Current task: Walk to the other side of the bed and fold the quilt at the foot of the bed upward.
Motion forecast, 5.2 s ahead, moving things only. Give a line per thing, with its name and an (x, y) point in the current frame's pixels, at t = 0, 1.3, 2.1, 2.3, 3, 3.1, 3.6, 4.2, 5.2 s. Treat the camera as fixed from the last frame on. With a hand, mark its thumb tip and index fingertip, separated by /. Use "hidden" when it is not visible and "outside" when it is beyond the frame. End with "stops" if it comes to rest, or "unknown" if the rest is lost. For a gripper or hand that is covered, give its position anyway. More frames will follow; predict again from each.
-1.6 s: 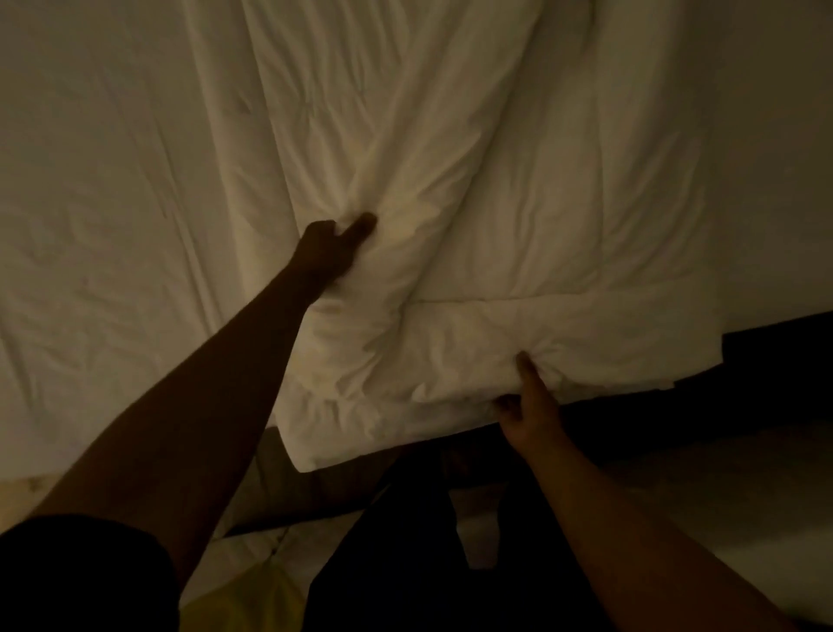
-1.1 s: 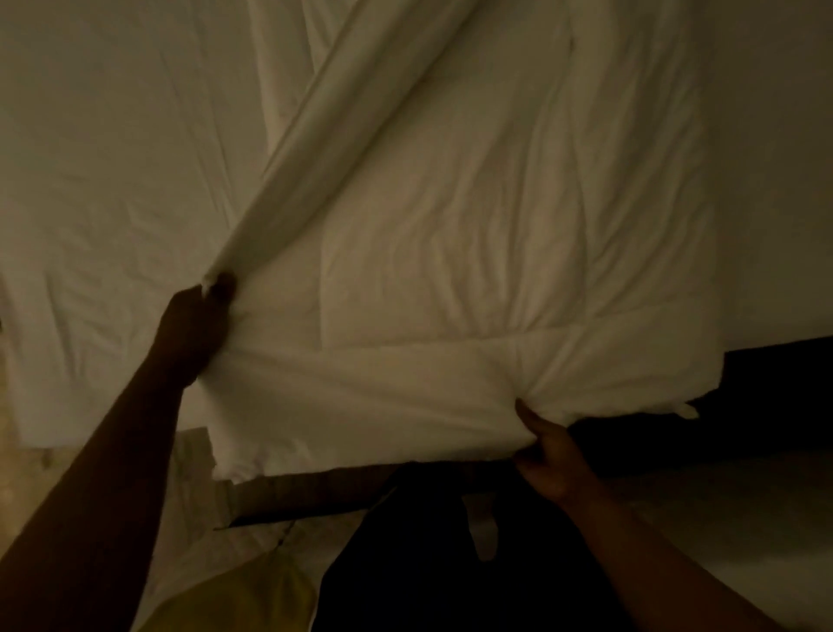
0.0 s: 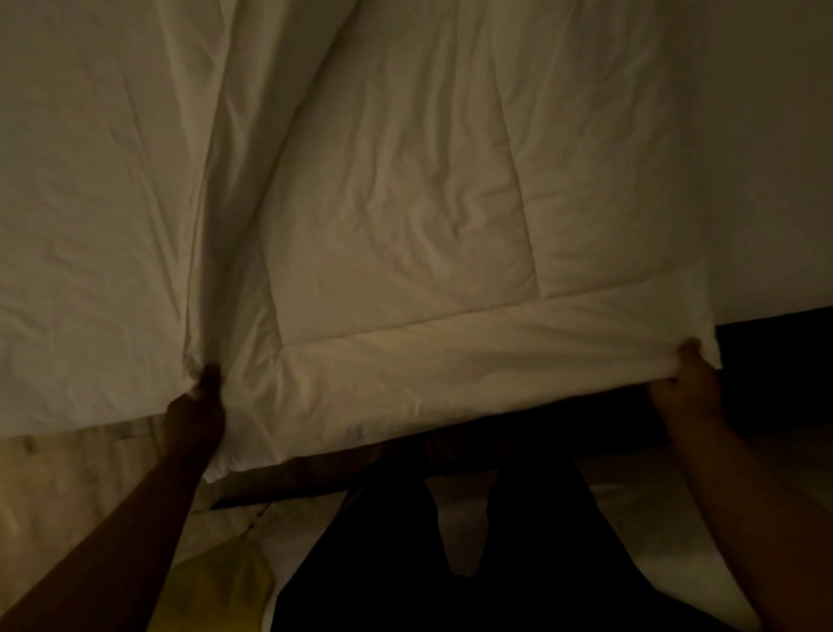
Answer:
white quilt: (449, 202) (420, 129) (420, 129) (433, 38) outside outside (420, 17) (435, 117) (435, 117)
left hand: (209, 364)/(199, 396) (335, 484)/(336, 497) (251, 84)/(187, 63) outside outside outside (155, 82)/(138, 100) (295, 369)/(268, 340) (134, 616)/outside
right hand: (684, 347)/(676, 353) (542, 350)/(557, 305) (318, 92)/(354, 53) outside outside outside outside (306, 335)/(284, 297) (183, 521)/(220, 497)

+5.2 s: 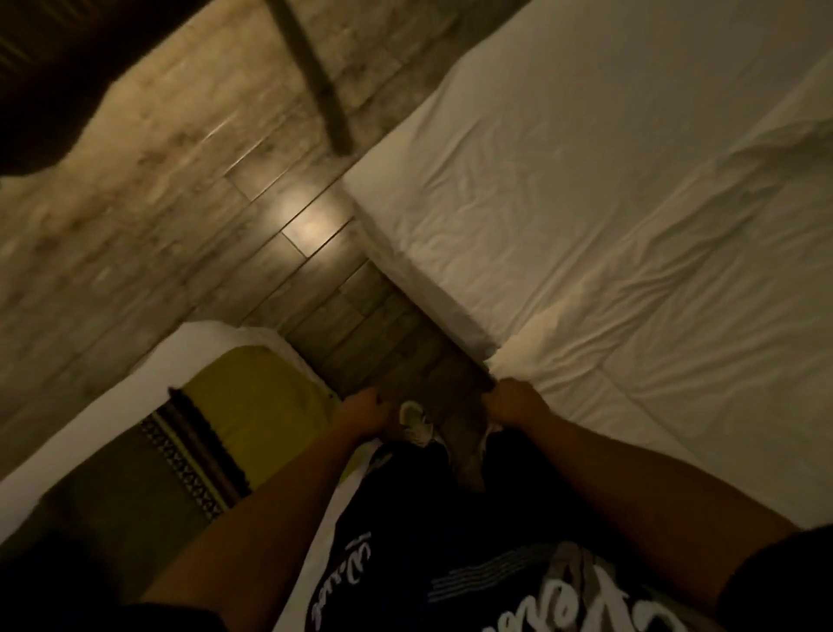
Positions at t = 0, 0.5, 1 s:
left hand: (386, 400)/(375, 412) (321, 341)/(317, 352) (203, 253)/(206, 269)
right hand: (480, 391)/(492, 398) (417, 304)/(426, 317) (342, 170)/(354, 192)

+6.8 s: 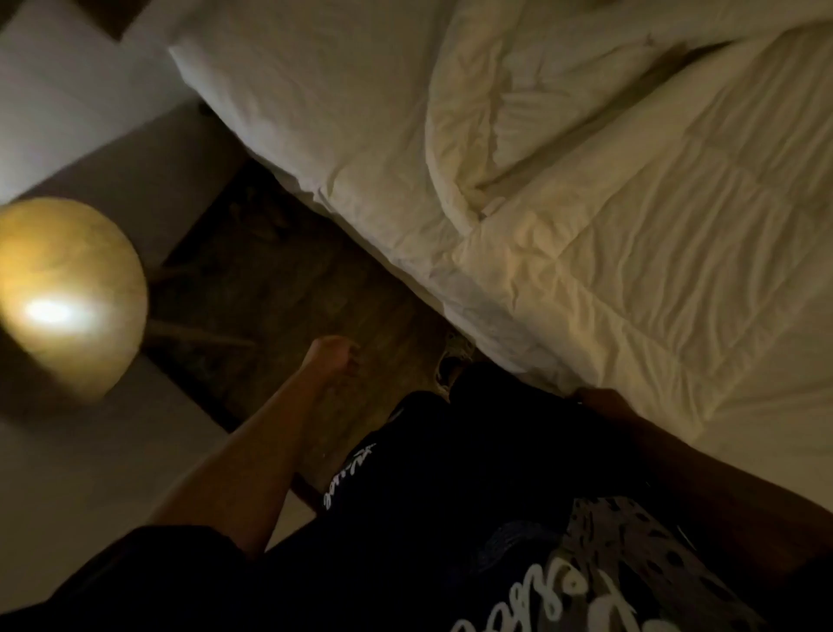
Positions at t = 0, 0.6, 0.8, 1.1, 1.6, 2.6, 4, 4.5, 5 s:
white quilt: (664, 195) (664, 195) (664, 195) (601, 93) (603, 64) (794, 93) hidden (748, 220) (726, 208)
left hand: (353, 338)/(359, 346) (393, 136)/(388, 150) (433, 67)/(423, 85) (482, 21)/(452, 47) outside (712, 275)/(695, 270) unknown
right hand: (572, 386)/(573, 394) (522, 177)/(515, 188) (510, 165)/(501, 169) (485, 137)/(499, 149) (501, 133)/(495, 140) (678, 193)/(676, 195) unknown

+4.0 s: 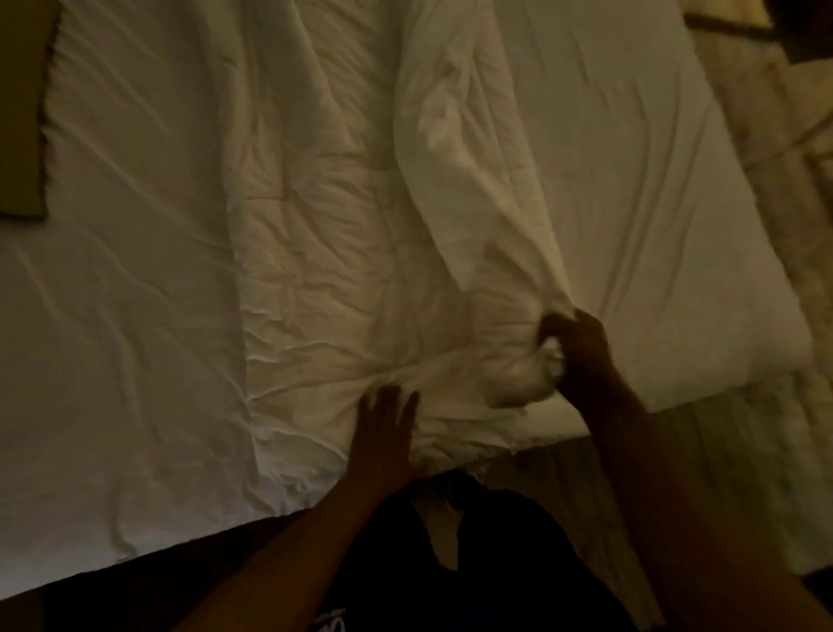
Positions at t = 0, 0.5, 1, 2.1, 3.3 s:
white quilt: hidden (457, 249) (437, 241) (408, 265) (403, 131)

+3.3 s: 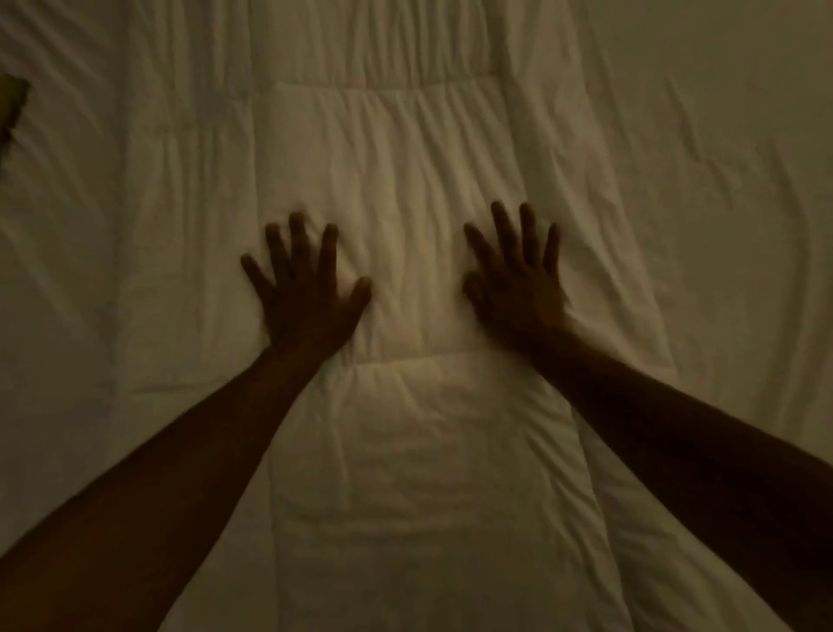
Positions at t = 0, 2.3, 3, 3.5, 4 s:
white quilt: (397, 248) (380, 545) (368, 627) outside (392, 607)
left hand: (364, 282)/(325, 231) outside outside outside outside
right hand: (471, 277)/(475, 228) outside outside outside outside

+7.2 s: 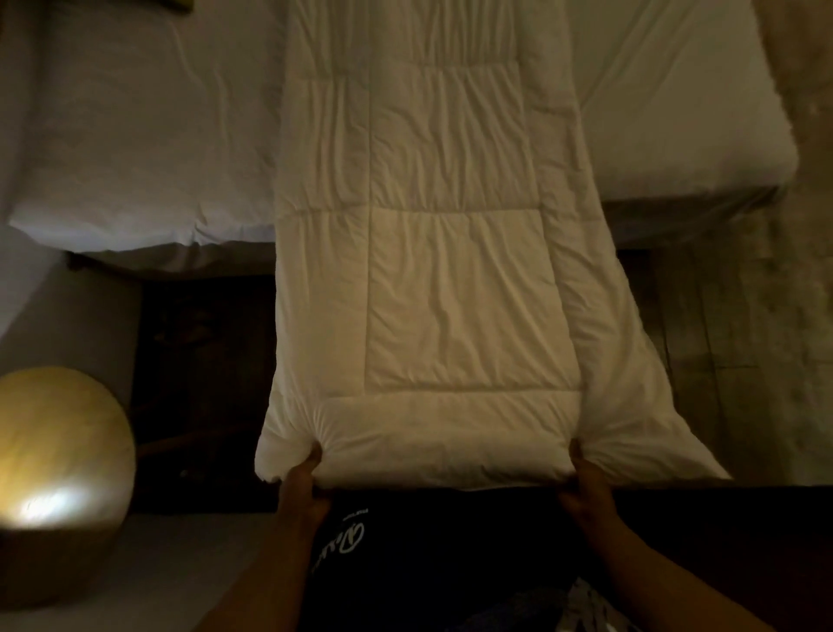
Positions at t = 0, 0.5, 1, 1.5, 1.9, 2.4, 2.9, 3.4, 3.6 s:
white quilt: (436, 208) (434, 130) (431, 29) outside outside outside (429, 52) stops

